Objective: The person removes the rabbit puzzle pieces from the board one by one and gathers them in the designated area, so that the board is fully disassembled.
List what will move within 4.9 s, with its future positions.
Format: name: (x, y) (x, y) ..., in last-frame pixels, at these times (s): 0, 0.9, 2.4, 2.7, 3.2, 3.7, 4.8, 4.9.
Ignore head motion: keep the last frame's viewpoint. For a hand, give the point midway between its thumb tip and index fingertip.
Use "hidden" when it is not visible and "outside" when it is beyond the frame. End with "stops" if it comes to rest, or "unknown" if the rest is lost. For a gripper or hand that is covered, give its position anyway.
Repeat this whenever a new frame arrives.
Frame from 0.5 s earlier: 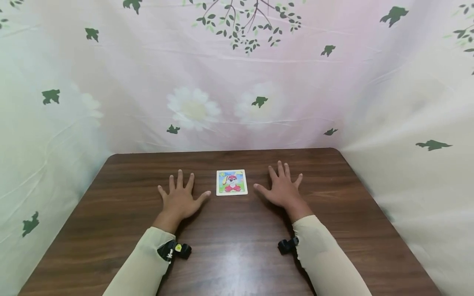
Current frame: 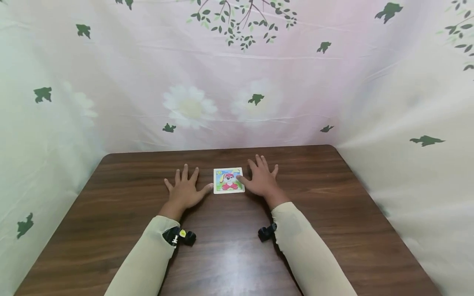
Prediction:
right hand: (247, 168) (221, 172) (221, 175) stops

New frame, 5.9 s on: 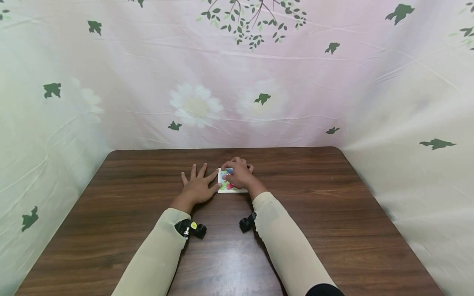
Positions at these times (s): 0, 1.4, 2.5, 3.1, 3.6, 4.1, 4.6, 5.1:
green and blue corner puzzle piece: (224, 173) (225, 173) (226, 172) (229, 169) (233, 167) (233, 167) (240, 167) (253, 168)
right hand: (224, 175) (227, 174) (231, 173) (234, 169) (237, 167) (238, 168) (246, 167) (260, 169)

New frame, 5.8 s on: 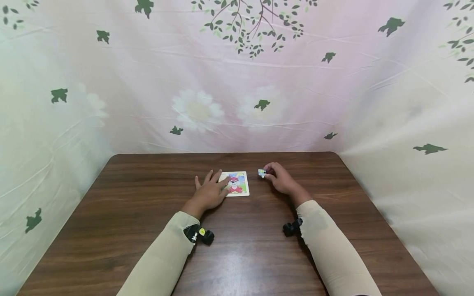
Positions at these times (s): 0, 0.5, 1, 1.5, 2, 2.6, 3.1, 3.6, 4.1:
right hand: (269, 174) (265, 174) (265, 176) (265, 174) (262, 169) (247, 170) (235, 173) (230, 179) (230, 180)

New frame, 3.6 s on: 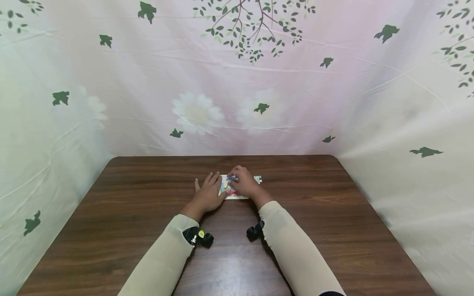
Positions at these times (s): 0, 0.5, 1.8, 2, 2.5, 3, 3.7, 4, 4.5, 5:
blue and pink edge puzzle piece: (233, 178) (233, 179) (233, 178) (233, 178) (233, 178) (234, 178) (233, 179) (234, 179) (236, 178) (251, 175)
right hand: (230, 181) (230, 182) (231, 182) (231, 180) (233, 180) (236, 181) (235, 180) (235, 181) (236, 178) (253, 175)

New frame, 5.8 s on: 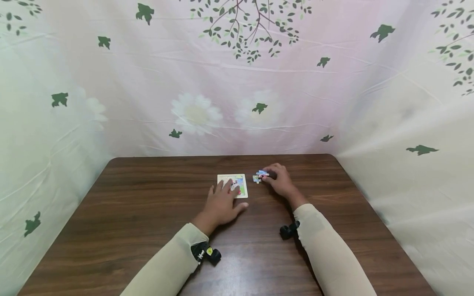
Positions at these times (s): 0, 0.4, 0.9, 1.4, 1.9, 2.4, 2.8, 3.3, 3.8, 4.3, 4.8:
left hand: (247, 196) (255, 204) unknown
right hand: (267, 175) (271, 176) (272, 178) (271, 178) (271, 177) (264, 174) (254, 173) (245, 175) (240, 178) stops

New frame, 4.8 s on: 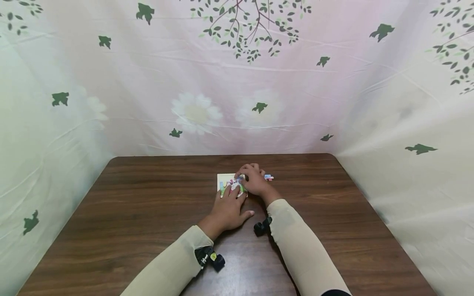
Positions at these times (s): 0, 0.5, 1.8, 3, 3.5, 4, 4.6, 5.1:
blue and yellow corner puzzle piece: (241, 178) (240, 178) (245, 175) (278, 175) stops
right hand: (240, 180) (242, 176) (247, 173) (282, 174) stops

